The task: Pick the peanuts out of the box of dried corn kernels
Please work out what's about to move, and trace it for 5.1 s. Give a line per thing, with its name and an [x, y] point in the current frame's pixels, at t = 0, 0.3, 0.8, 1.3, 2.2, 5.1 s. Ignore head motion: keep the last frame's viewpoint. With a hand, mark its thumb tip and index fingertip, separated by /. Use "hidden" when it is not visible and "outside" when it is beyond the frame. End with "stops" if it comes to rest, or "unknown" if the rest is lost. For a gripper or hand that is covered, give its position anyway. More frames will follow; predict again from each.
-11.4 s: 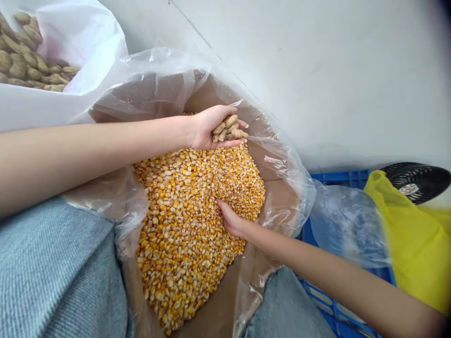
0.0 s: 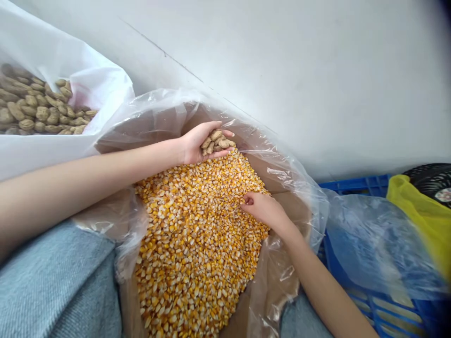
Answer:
handful of peanuts in shells: [217, 143] [216, 144] [215, 146] [215, 149] [219, 173] hidden
left hand: [220, 124]/[232, 133] [221, 127]/[232, 136] [221, 129]/[232, 139] [223, 131]/[232, 141] [229, 162]/[234, 173] unknown
right hand: [242, 204]/[245, 205] [242, 201]/[243, 202] [241, 199]/[236, 193] [229, 209]/[229, 206] [248, 168]/[241, 159] [298, 184]/[283, 187]

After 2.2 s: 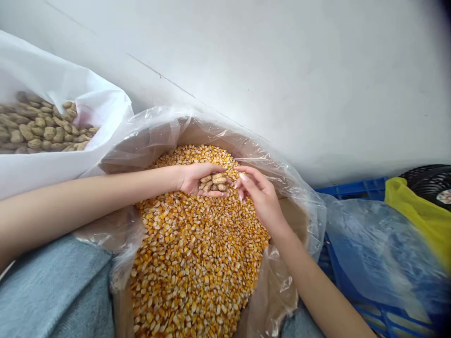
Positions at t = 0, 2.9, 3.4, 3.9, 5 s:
right hand: [240, 177]/[234, 169] [292, 192]/[278, 195] [288, 196]/[274, 200] [293, 199]/[277, 202] [294, 197]/[278, 200]

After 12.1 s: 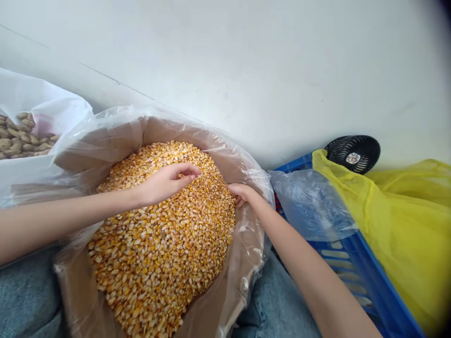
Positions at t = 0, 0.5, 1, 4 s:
left hand: [197, 178]/[200, 176] [197, 180]/[200, 180] [197, 182]/[201, 169] [205, 201]/[203, 198]

